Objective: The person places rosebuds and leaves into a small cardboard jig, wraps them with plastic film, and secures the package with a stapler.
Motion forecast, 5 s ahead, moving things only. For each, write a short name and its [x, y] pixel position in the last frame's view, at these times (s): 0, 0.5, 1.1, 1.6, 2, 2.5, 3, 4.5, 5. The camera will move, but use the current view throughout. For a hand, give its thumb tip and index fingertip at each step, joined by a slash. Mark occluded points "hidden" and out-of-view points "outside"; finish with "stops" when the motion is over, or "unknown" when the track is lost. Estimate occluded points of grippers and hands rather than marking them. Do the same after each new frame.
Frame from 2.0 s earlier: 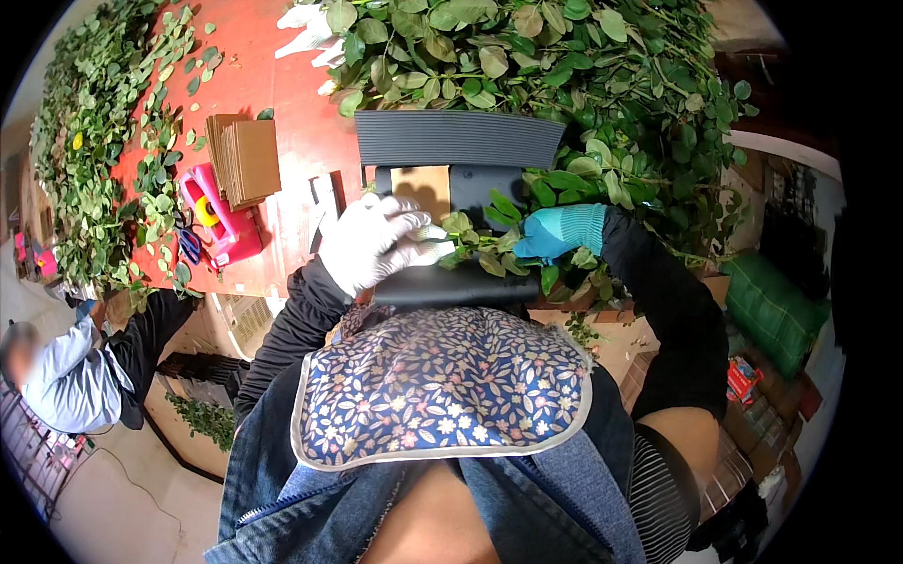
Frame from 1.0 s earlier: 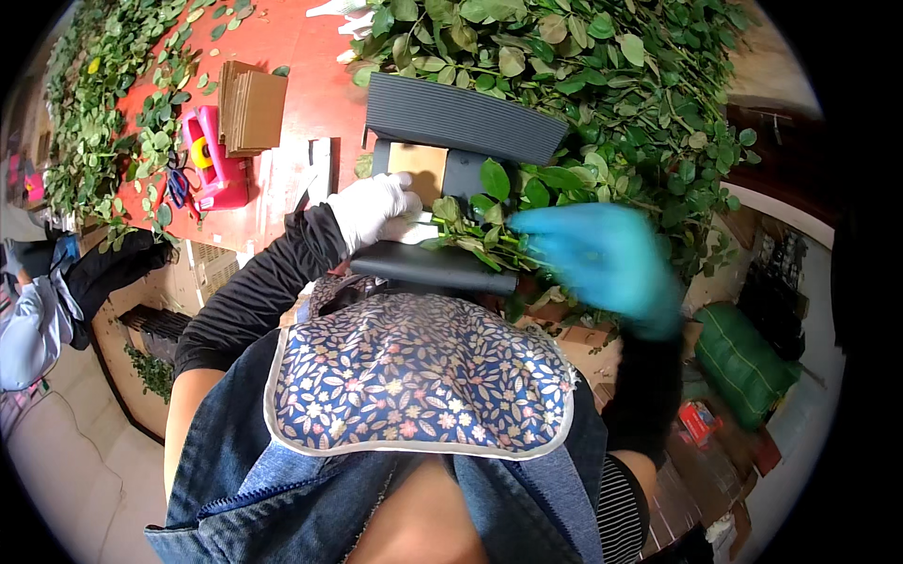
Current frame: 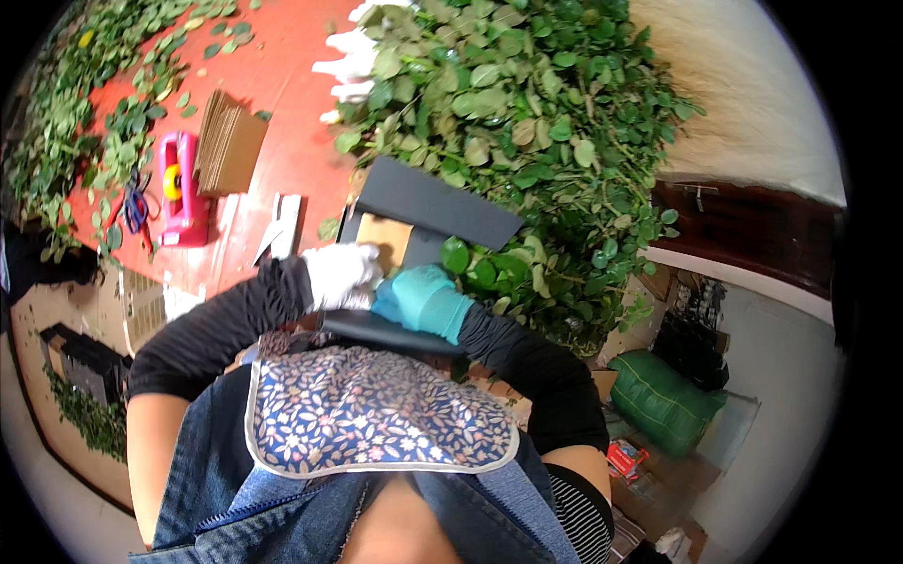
leafy rose stems with buds: [411, 295] [426, 306] [430, 310] [435, 311] [432, 310] [433, 309] [432, 313] [412, 308] [412, 308]
bunch of pink roses: hidden hidden hidden [462, 46] [462, 45] [518, 7] [617, 34] [459, 281] [459, 270]
rose bunch with white bud sleeves: [402, 70] [418, 51] [440, 27] [398, 86] stops
white mesh bud sleeve: hidden hidden hidden hidden hidden outside outside [409, 257] [406, 229]
left hand: [370, 295]/[373, 279] [367, 299]/[369, 283] [372, 293]/[370, 288] [381, 290]/[373, 279] [382, 287]/[372, 280] [386, 287]/[377, 277] [376, 290]/[370, 284] [373, 274]/[387, 240] [376, 286]/[384, 253]
right hand: [378, 305]/[392, 301] [437, 64]/[441, 43] [485, 51]/[483, 49] [477, 75]/[483, 35] [474, 76]/[479, 54] [552, 34]/[561, 21] [710, 150]/[694, 84] [488, 299]/[483, 275] [510, 282]/[500, 254]

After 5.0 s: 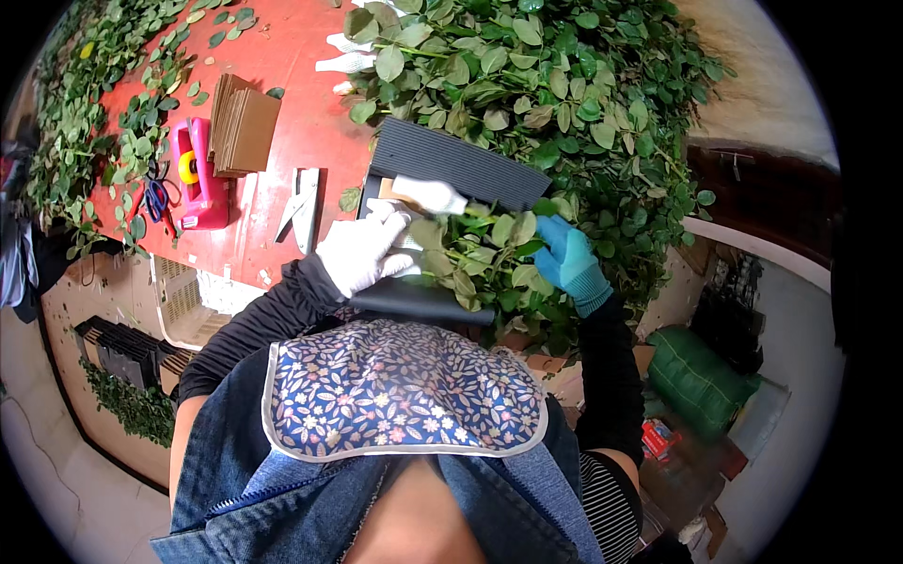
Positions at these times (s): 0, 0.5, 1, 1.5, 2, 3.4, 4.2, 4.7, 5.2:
bunch of pink roses: [487, 237] [477, 234] [470, 232] [470, 235] [429, 232] [422, 239] stops
white mesh bud sleeve: [432, 196] [420, 200] [413, 198] [416, 198] [410, 200] [389, 200] [382, 203] [331, 232] [300, 247]
white mesh bud sleeve: hidden hidden hidden hidden hidden [364, 250] [351, 243] [347, 239] [343, 236]
left hand: [400, 254]/[407, 220] [390, 232]/[403, 206] [395, 231]/[392, 215] [404, 234]/[400, 211] [393, 230]/[382, 204] [370, 200]/[369, 199] [371, 189]/[372, 191] [315, 196]/[321, 195] [321, 207]/[317, 192]
right hand: [542, 250]/[530, 220] [532, 250]/[520, 222] [522, 246]/[513, 224] [523, 249]/[527, 223] [438, 227]/[444, 215] [438, 236]/[440, 225] [437, 236]/[441, 228] [435, 236]/[439, 222] [434, 241]/[437, 231]

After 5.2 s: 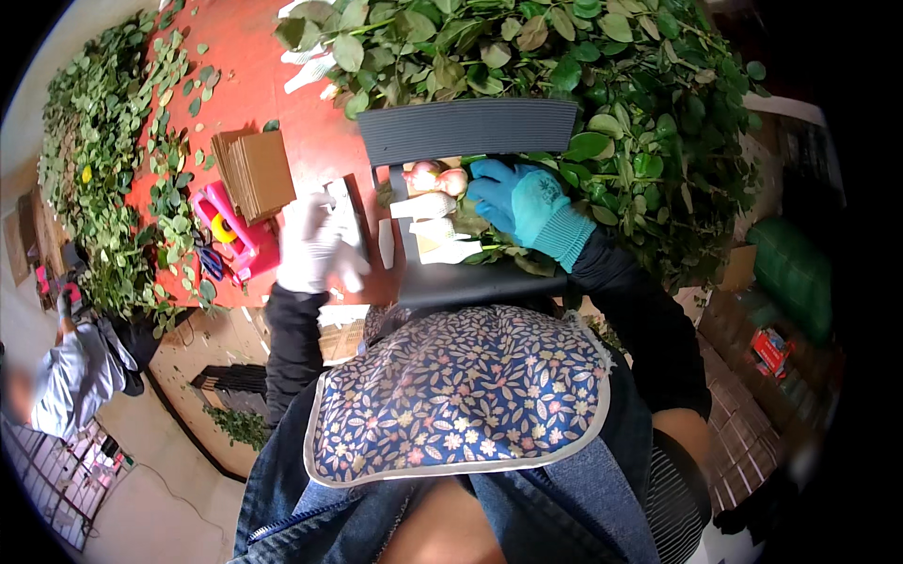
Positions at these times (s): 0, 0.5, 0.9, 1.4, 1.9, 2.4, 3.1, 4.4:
leafy rose stems with buds: [491, 250] [491, 250] [491, 250] [491, 250] [476, 251] [480, 254] [482, 251] [465, 257]
bunch of pink roses: [468, 206] [469, 204] [472, 203] [486, 193] stops
white mesh bud sleeve: [433, 228] [443, 230] [365, 232] hidden hidden hidden hidden hidden
white mesh bud sleeve: [451, 251] [451, 251] [451, 251] [451, 251] [456, 254] [403, 250] hidden hidden
left hand: [354, 218]/[347, 204] [405, 238]/[411, 225] [342, 263]/[335, 269] [333, 305]/[329, 288] [425, 256]/[423, 250] [404, 243]/[386, 237] [418, 228]/[419, 208] [433, 263]/[443, 247]
right hand: [484, 208]/[484, 197] [488, 237]/[483, 211] [498, 229]/[500, 221] [500, 245]/[501, 228] [494, 253]/[506, 245] [498, 253]/[509, 244] [497, 251]/[510, 242] [486, 253]/[497, 243]

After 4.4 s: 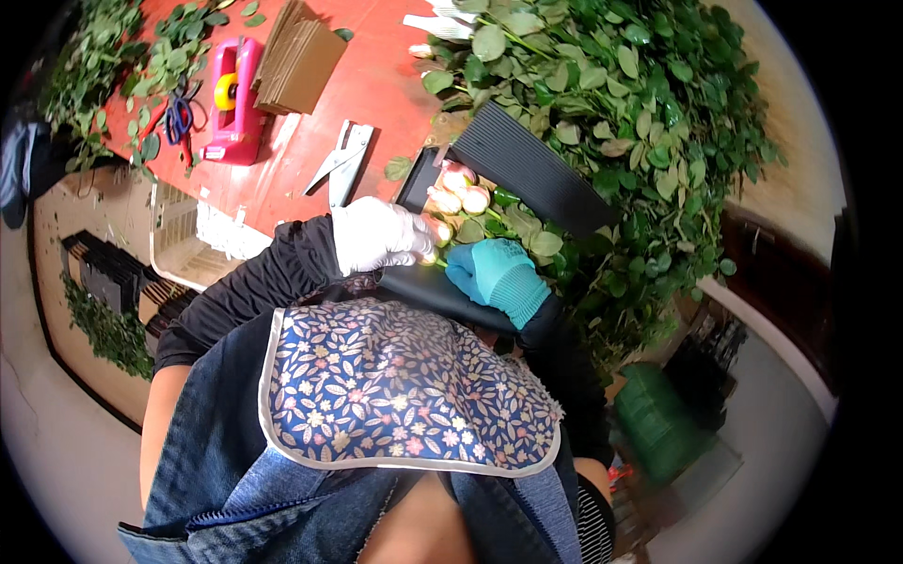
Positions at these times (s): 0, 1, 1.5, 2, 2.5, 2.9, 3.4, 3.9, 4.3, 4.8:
bunch of pink roses: [498, 223] [487, 212] [482, 218] [479, 227] [480, 223] [465, 212] [453, 215] [451, 219] [460, 216] [475, 220]
left hand: [408, 253]/[426, 245] [427, 242]/[436, 228] [423, 242]/[440, 231] [430, 236]/[447, 214] [437, 234]/[455, 207] [427, 235]/[450, 213] [440, 217]/[460, 193] [434, 206]/[457, 184] [350, 202]/[373, 178] [381, 205]/[400, 191]
right hand: [454, 270]/[464, 267] [469, 236]/[474, 228] [484, 223]/[497, 213] [488, 231]/[491, 212] [493, 219]/[498, 204] [481, 195]/[488, 185] [463, 191]/[469, 189] [465, 207]/[472, 181] [468, 210]/[480, 181] [481, 208]/[492, 180]

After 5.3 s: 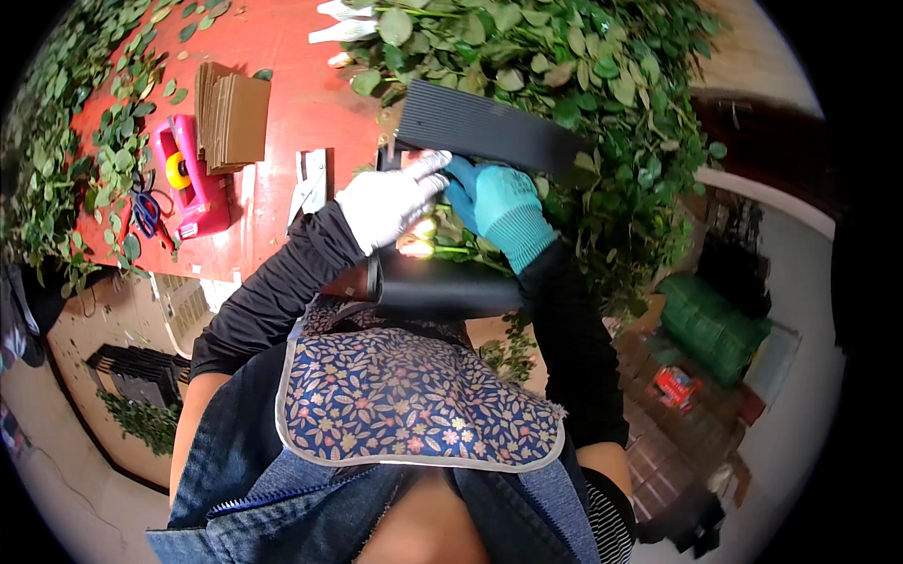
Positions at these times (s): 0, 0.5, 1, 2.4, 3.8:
leafy rose stems with buds: [457, 252] [457, 252] [441, 245] [453, 233] hidden
bunch of pink roses: [454, 214] [448, 197] [461, 183] [466, 186] hidden
black divider sheet: [449, 286] [449, 286] [449, 286] [440, 296] [437, 204]
left hand: [419, 203]/[437, 182] [367, 211]/[374, 189] [425, 203]/[425, 191] [411, 196]/[405, 188] [436, 252]/[437, 242]
right hand: [454, 184]/[451, 160] [459, 193]/[453, 173] [443, 229]/[448, 211] [509, 325]/[511, 273] [459, 211]/[442, 178]

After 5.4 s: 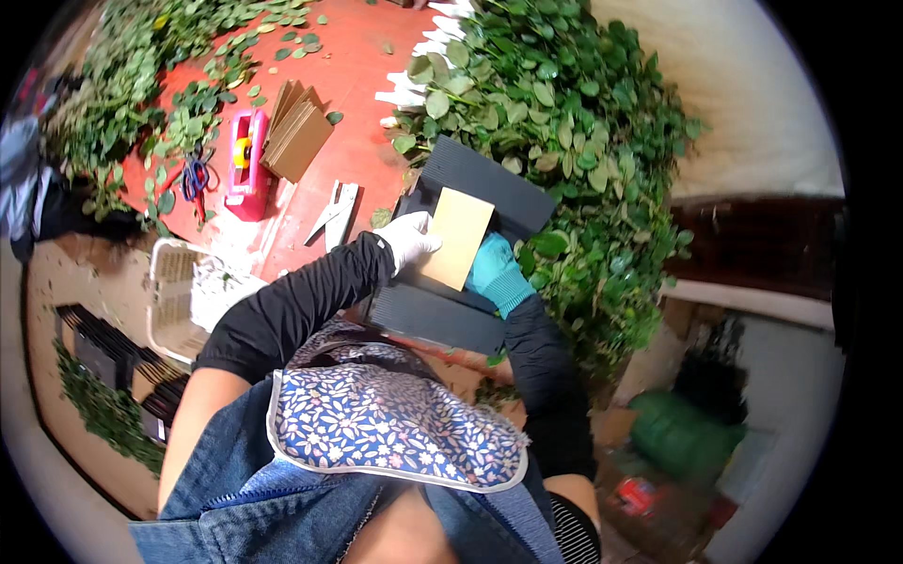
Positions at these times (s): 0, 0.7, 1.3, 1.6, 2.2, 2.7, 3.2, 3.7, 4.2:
rose bunch with white bud sleeves: [454, 96] [454, 96] [454, 96] [454, 96] [454, 96] [454, 96] [454, 96] [454, 96] [475, 90]
black divider sheet: [449, 282] [440, 251] [438, 260] [432, 271] [463, 268] stops
brown cardboard piece: [456, 238] [439, 247] [436, 249] [433, 250] [430, 252] [427, 255] [431, 252] [430, 248] [434, 256]
left hand: [445, 240]/[439, 239] [416, 226]/[399, 221] [405, 230]/[396, 224] [400, 235]/[390, 231] [403, 272]/[412, 238] [404, 276]/[410, 228] [417, 278]/[433, 220] [414, 275]/[414, 226] [417, 281]/[421, 223]
right hand: [457, 255]/[454, 240] [441, 279]/[443, 238] [437, 279]/[440, 240] [435, 282]/[435, 240] [432, 287]/[432, 245] [427, 291]/[427, 250] [430, 290]/[434, 250] [444, 267]/[444, 244] [536, 101]/[532, 91]

